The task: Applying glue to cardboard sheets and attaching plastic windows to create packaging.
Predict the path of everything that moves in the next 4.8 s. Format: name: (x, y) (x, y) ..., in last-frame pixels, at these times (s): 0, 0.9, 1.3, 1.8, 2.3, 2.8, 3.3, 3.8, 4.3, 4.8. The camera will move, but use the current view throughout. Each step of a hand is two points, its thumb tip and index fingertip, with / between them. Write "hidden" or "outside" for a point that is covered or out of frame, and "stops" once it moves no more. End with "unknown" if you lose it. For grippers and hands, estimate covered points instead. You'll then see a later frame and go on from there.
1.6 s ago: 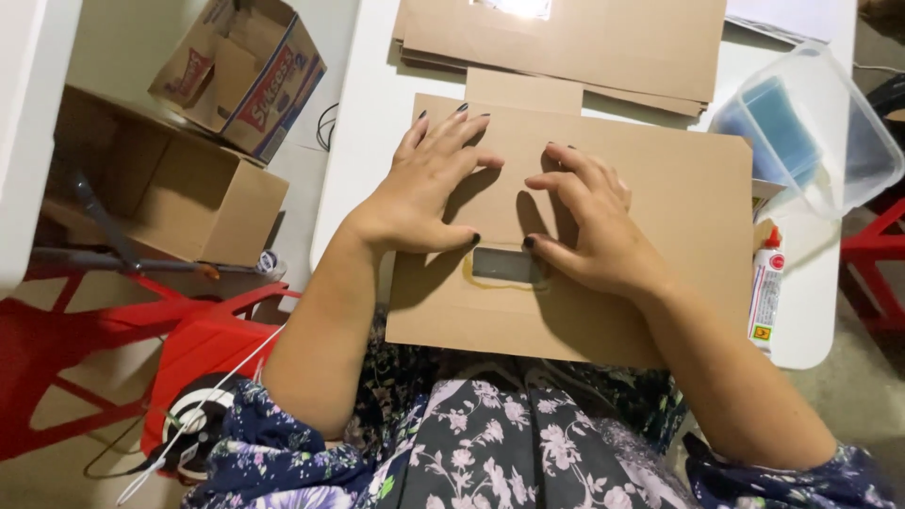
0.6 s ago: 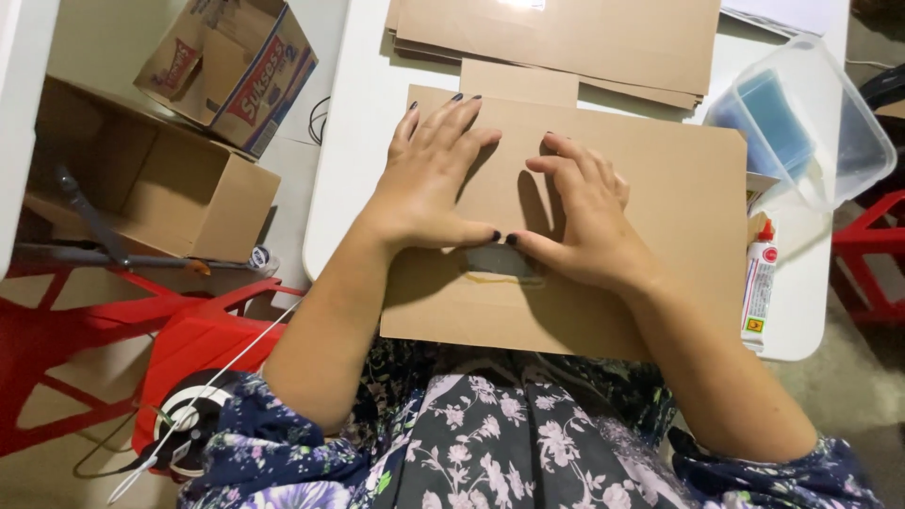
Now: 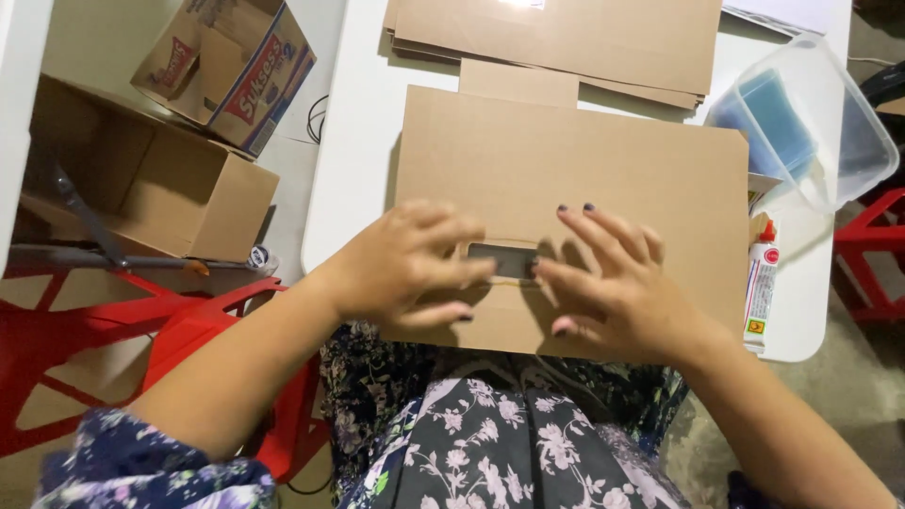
left hand: (468, 314)/(490, 273) (475, 341)/(482, 291) (468, 337)/(470, 290) (480, 321)/(479, 288) (492, 315)/(487, 308) (509, 332)/(513, 317) (488, 330)/(493, 299) (507, 340)/(495, 282) (499, 325)/(495, 272) (504, 328)/(485, 293)
right hand: (549, 329)/(533, 271) (555, 352)/(537, 292) (551, 352)/(533, 292) (552, 320)/(550, 303) (577, 293)/(571, 300) (564, 297)/(560, 293) (558, 312)/(554, 308) stops

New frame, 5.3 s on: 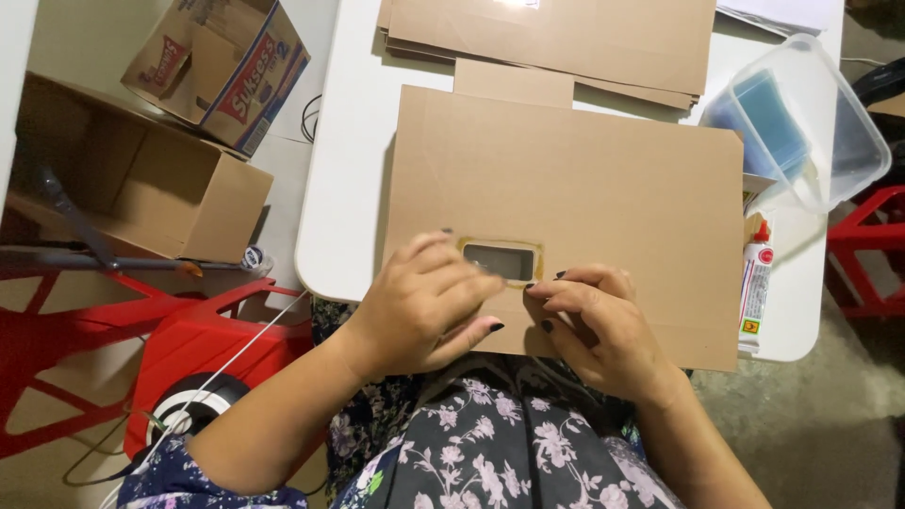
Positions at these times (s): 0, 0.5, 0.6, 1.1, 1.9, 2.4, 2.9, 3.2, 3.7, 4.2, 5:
left hand: (499, 325)/(507, 284) (491, 316)/(494, 293) (486, 325)/(488, 312) (491, 320)/(494, 298) (495, 319)/(495, 307) (491, 320)/(485, 311) (445, 284)/(447, 264) (454, 259)/(442, 196) (455, 250)/(448, 188) (452, 255)/(448, 184) (456, 236)/(438, 160)
right hand: (547, 318)/(546, 307) (547, 317)/(546, 307) (546, 317)/(545, 308) (547, 317)/(545, 309) (540, 315)/(535, 302) (520, 306)/(514, 294) (539, 298)/(524, 301) (487, 316)/(488, 285) (511, 325)/(509, 294) (510, 327)/(508, 294) (486, 305)/(491, 253)

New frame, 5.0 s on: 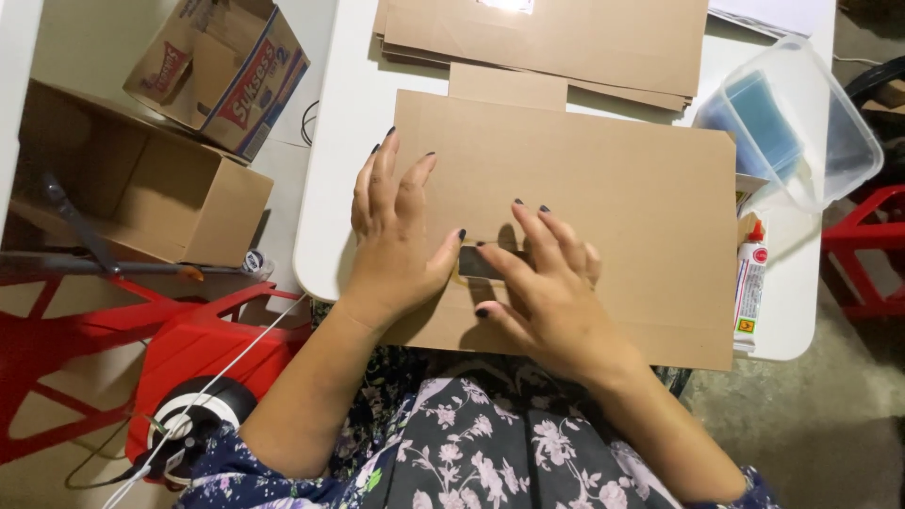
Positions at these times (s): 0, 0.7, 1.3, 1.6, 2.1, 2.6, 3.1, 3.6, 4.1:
left hand: (451, 238)/(432, 163) (453, 237)/(434, 166) (450, 235)/(437, 167) (427, 219)/(425, 215) (509, 354)/(506, 309) (479, 358)/(465, 301) (506, 363)/(485, 296) stops
right hand: (482, 306)/(486, 254) (531, 318)/(534, 282) (526, 308)/(530, 259) (525, 303)/(529, 253) (530, 337)/(527, 301) (535, 333)/(528, 297) (524, 338)/(522, 296) (533, 330)/(525, 297) (540, 329)/(534, 287)

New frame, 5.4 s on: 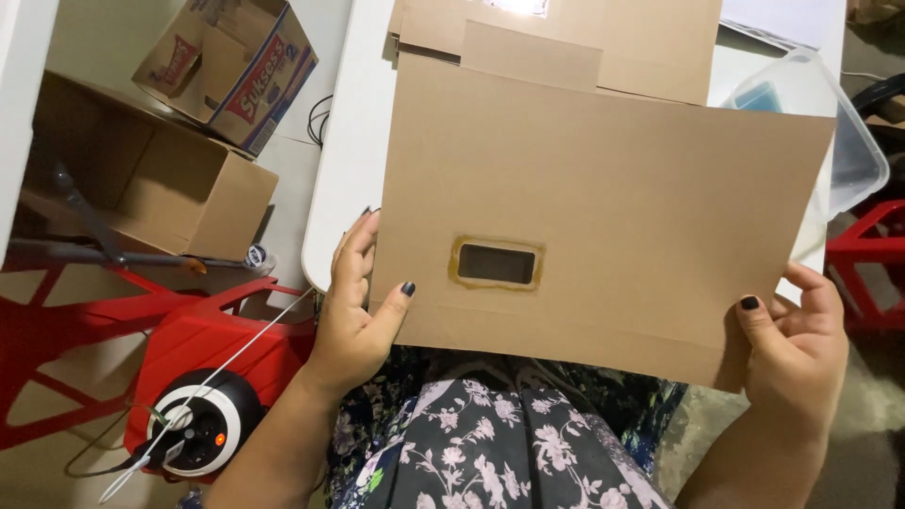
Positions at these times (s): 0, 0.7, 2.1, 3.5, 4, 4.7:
brown cardboard sheet with plastic window: (583, 226) (699, 101) (555, 65) stops
glue tube with red nozzle: (759, 295) (759, 295) (759, 295) (741, 351) (697, 292) (633, 256)
left hand: (403, 289)/(375, 219) (391, 274)/(385, 240) (445, 298)/(448, 247) (497, 338)/(522, 282) (504, 312)/(525, 278) (507, 309)/(524, 277)
right hand: (748, 302)/(778, 264) (818, 301)/(882, 189) (807, 238)/(819, 231) (760, 297)/(707, 345) (675, 298)/(655, 271) (579, 261)/(580, 251)

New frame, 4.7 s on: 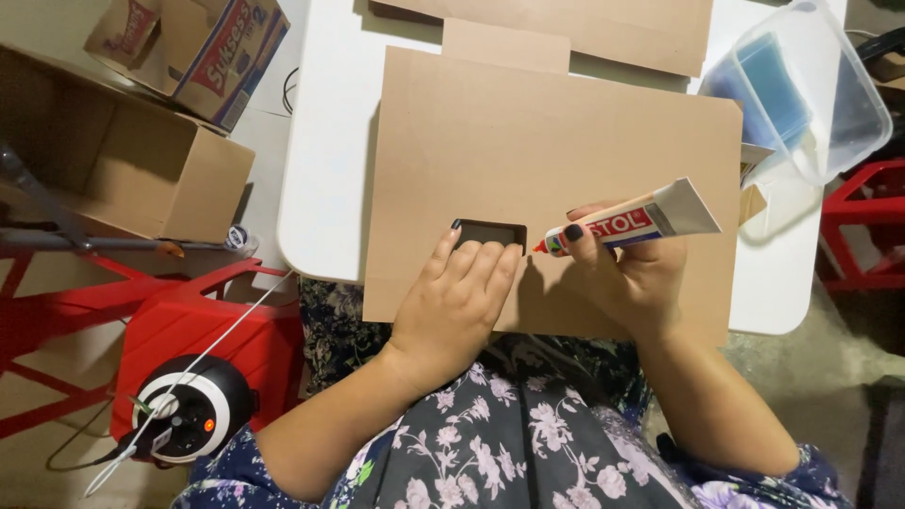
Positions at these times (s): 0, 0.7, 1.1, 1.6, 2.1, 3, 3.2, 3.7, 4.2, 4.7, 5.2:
glue tube with red nozzle: (629, 223) (618, 237) (615, 235) (614, 235) (618, 216) (607, 202) (598, 196) (586, 196) (543, 178) (518, 179) (533, 186)
left hand: (498, 284)/(515, 250) (493, 290)/(515, 249) (493, 289)/(515, 250) (501, 284)/(514, 249) (504, 285)/(514, 249) (499, 288)/(513, 259) (500, 292)/(507, 279) (472, 342)/(475, 233) (464, 317)/(437, 209) (442, 279)/(433, 207) (444, 280)/(433, 207)
right hand: (573, 230)/(573, 220) (558, 239)/(564, 235) (560, 236)/(564, 229) (555, 233)/(559, 225) (559, 215)/(564, 206) (554, 206)/(558, 198) (547, 201)/(553, 191) (540, 205)/(542, 200) (498, 201)/(496, 207) (468, 204)/(472, 199) (483, 209)/(493, 209)

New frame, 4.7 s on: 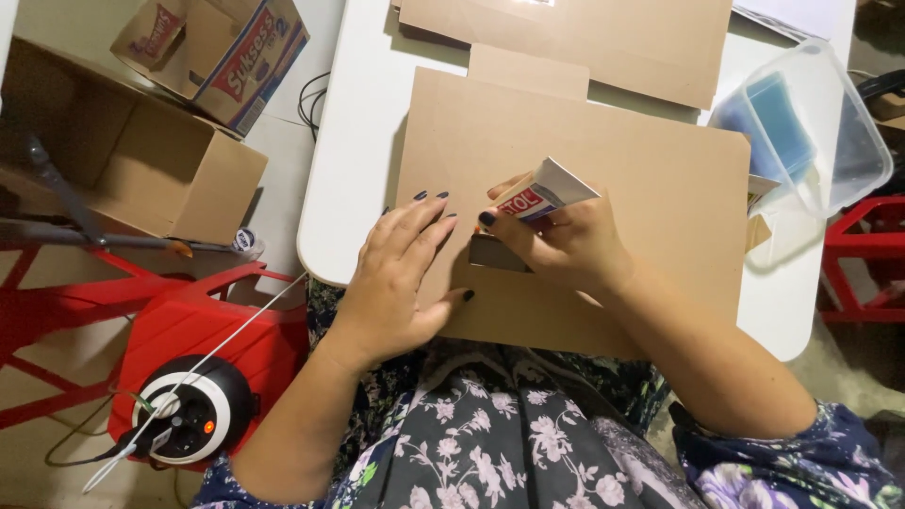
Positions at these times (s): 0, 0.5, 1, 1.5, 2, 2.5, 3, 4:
glue tube with red nozzle: (536, 197) (549, 205) (584, 206) (592, 203) (568, 193) (519, 216) (525, 214) (514, 226)
right hand: (492, 219)/(495, 214) (506, 224)/(515, 224) (540, 224)/(549, 232) (549, 222)/(556, 225) (524, 213)/(519, 204) (473, 228)/(471, 223) (484, 222)/(482, 213) (475, 244)/(477, 233)

